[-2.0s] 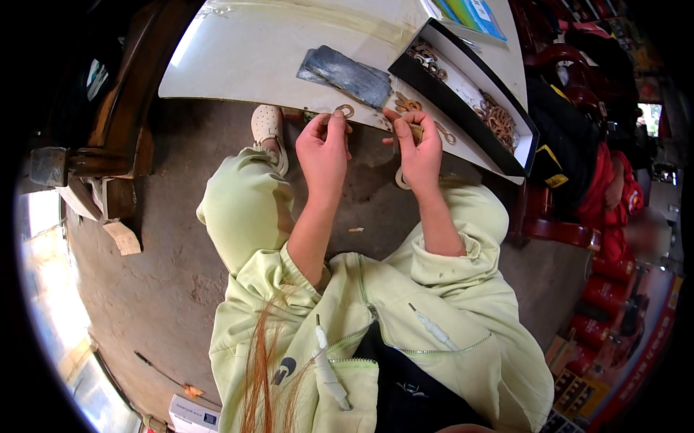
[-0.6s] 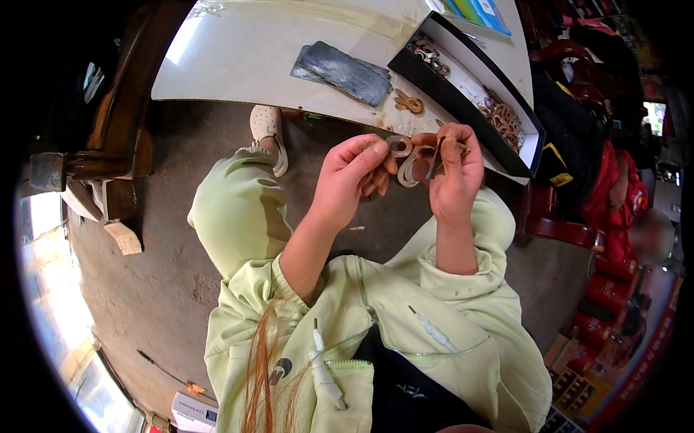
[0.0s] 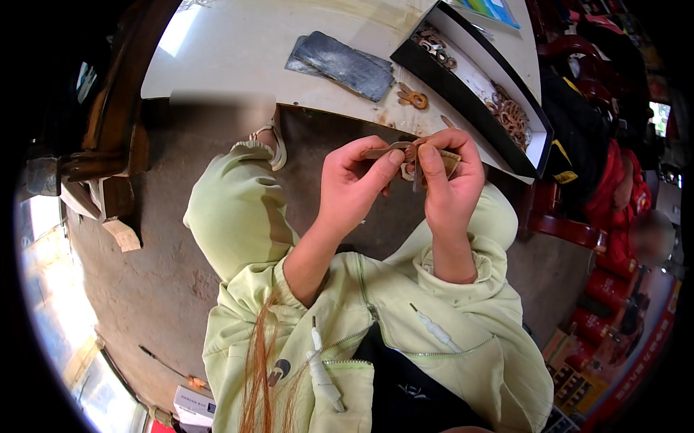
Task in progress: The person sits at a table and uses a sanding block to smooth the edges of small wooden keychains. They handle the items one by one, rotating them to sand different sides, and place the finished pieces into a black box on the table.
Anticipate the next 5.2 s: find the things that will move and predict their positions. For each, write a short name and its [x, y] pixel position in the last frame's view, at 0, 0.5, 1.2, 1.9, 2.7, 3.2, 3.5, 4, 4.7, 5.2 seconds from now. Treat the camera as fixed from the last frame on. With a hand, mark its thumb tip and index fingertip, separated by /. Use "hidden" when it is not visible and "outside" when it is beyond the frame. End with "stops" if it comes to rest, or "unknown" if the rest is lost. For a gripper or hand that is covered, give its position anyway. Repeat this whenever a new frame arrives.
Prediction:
rusty brown ring-shaped piece with a tab: [396, 149] [391, 156] [395, 156] [393, 164] [397, 162] [387, 156] [386, 156] [406, 165] [385, 123] [384, 121]
small folded sandpaper, gray with tan back: [438, 163] [431, 160] [434, 143] [425, 146] [440, 140] [418, 153] [416, 154] [427, 143] [405, 121] [400, 113]
left hand: [396, 153]/[399, 163] [394, 159]/[394, 179] [397, 161]/[401, 169] [395, 161]/[391, 169] [390, 160]/[406, 164] [388, 161]/[388, 158] [386, 157]/[388, 154] [399, 166]/[394, 171] [383, 122]/[391, 139] [381, 121]/[389, 139]
right hand: [423, 149]/[428, 146] [425, 142]/[421, 143] [439, 137]/[422, 124] [411, 150]/[417, 141] [430, 142]/[423, 130] [405, 152]/[412, 149] [403, 152]/[412, 148] [416, 138]/[418, 135] [397, 119]/[410, 115] [394, 115]/[408, 112]

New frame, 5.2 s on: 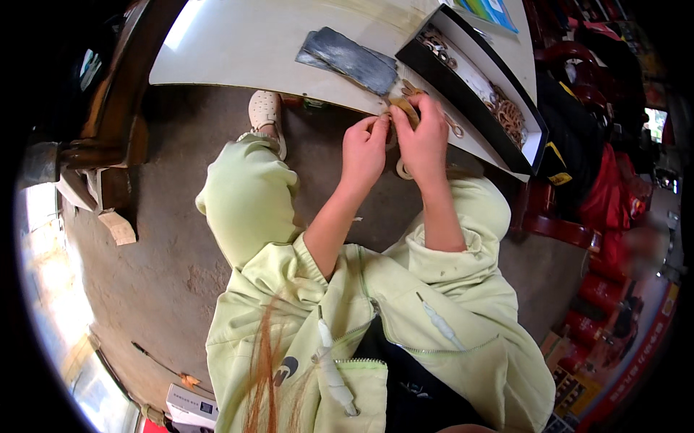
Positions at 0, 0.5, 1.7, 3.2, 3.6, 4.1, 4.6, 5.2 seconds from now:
small folded sandpaper, gray with tan back: [403, 109] [401, 105] [400, 109] [394, 108] [401, 107] [418, 108] [406, 107] [404, 106]
left hand: [385, 116]/[391, 134] [386, 115]/[392, 133] [384, 116]/[389, 133] [373, 110]/[378, 130] [373, 111]/[378, 131] [373, 109]/[378, 132] [373, 109]/[377, 127] [373, 109]/[376, 126]
right hand: [398, 111]/[411, 109] [394, 107]/[407, 104] [394, 111]/[407, 109] [388, 110]/[396, 102] [394, 111]/[401, 104] [405, 107]/[415, 103] stops

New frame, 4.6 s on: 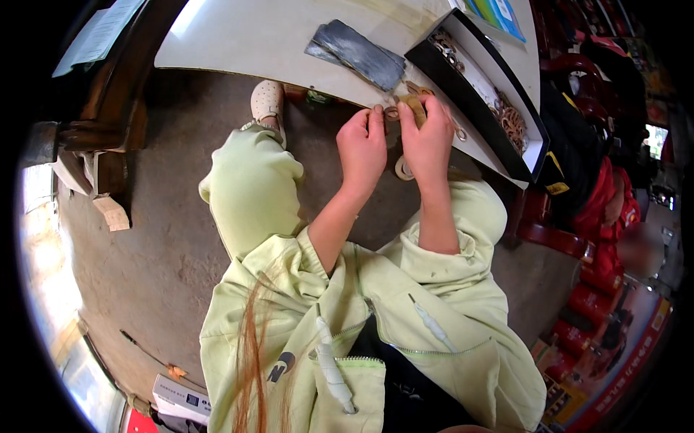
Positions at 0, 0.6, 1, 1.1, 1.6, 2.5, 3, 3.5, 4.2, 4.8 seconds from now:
rusty brown ring-shaped piece with a tab: [389, 113] [389, 110] [390, 113] [388, 111] [386, 113] [439, 97] [440, 50] [484, 76] [450, 80] [454, 87]
small folded sandpaper, gray with tan back: [412, 107] [411, 106] [411, 109] [407, 100] [416, 117] [485, 98] [491, 78] [514, 85] [502, 96] [489, 93]
left hand: [380, 106]/[382, 125] [380, 106]/[381, 124] [377, 107]/[380, 124] [377, 107]/[380, 124] [372, 107]/[379, 128] [444, 94]/[443, 99] [437, 46]/[442, 50] [487, 78]/[485, 73] [446, 73]/[451, 83] [456, 101]/[457, 91]
right hand: [403, 108]/[417, 106] [404, 106]/[417, 106] [402, 106]/[414, 104] [400, 103]/[413, 100] [408, 113]/[420, 112] [479, 97]/[478, 93] [488, 73]/[486, 72] [516, 94]/[506, 82] [492, 103]/[484, 85] [476, 98]/[478, 83]

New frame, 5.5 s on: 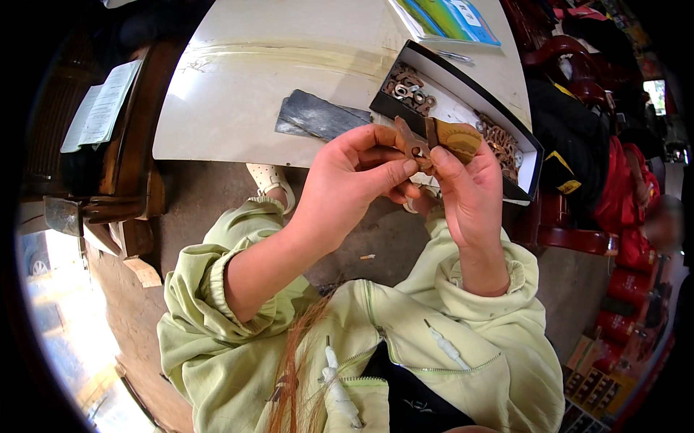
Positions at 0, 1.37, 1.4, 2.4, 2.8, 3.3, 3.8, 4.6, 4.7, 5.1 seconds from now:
rusty brown ring-shaped piece with a tab: [414, 146] [411, 143] [411, 143] [389, 141] [353, 161] [360, 173] [364, 171] [380, 170] stops
small folded sandpaper, gray with tan back: [454, 141] [455, 134] [456, 134] [449, 134] [436, 140] [426, 160] [410, 175] [438, 182] [434, 180] [427, 182]
left hand: [411, 162]/[411, 148] [405, 159]/[407, 153] [405, 159]/[408, 153] [395, 152]/[396, 145] [358, 169]/[360, 171] [356, 176]/[364, 180] [360, 173]/[367, 176] [378, 173]/[384, 180] stops
right hand: [439, 151]/[442, 131] [439, 147]/[434, 129] [441, 147]/[434, 130] [438, 147]/[432, 131] [421, 148]/[420, 135] [406, 161]/[411, 155] [398, 170]/[405, 161] [431, 174]/[436, 169] [428, 174]/[431, 168] [425, 173]/[425, 167]

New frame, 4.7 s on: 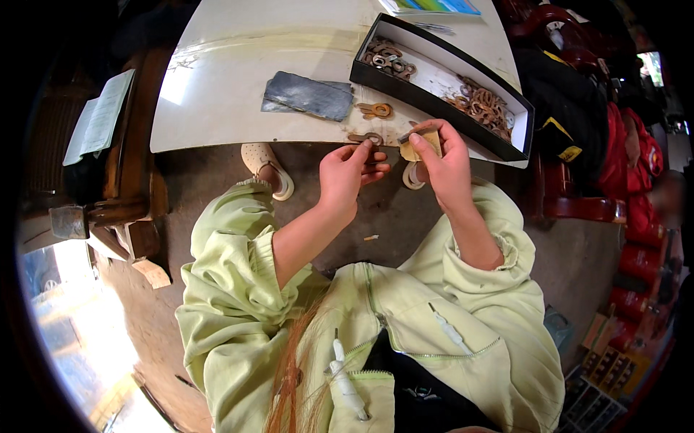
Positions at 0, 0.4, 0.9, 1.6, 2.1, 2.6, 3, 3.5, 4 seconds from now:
small folded sandpaper, gray with tan back: [421, 143] [415, 146] [395, 149] [388, 145] [387, 156] hidden hidden hidden hidden
left hand: [367, 141]/[374, 149] [369, 142]/[374, 152] [369, 159]/[373, 145] [364, 153]/[370, 137] stops
right hand: [414, 137]/[417, 131] [411, 137]/[411, 132] [396, 152]/[395, 144] [399, 159]/[388, 139] [394, 158]/[389, 145] [393, 154]/[388, 139] stops

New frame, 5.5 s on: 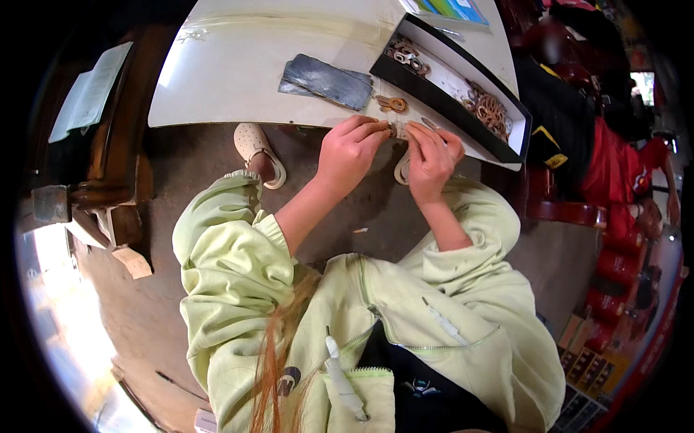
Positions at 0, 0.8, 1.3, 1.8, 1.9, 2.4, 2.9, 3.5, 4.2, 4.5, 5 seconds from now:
small folded sandpaper, gray with tan back: [401, 131] hidden hidden [403, 130] [406, 132] [418, 153] [412, 165] [422, 151] [417, 134] stops
left hand: [378, 142]/[385, 133] [377, 142]/[384, 131] [377, 140]/[385, 131] [375, 139]/[384, 132] [374, 139]/[383, 132] [371, 142]/[385, 129] [389, 167]/[384, 162] [379, 165]/[390, 138] [374, 161]/[390, 136] [377, 152]/[392, 135] [383, 149]/[394, 134]
right hand: [408, 139]/[410, 129] [401, 145]/[398, 133] [400, 149]/[398, 134] [405, 137]/[407, 126] [412, 134]/[412, 126] [418, 146]/[414, 136] [408, 169]/[420, 141] [417, 144]/[418, 137] [404, 127]/[410, 126] stops

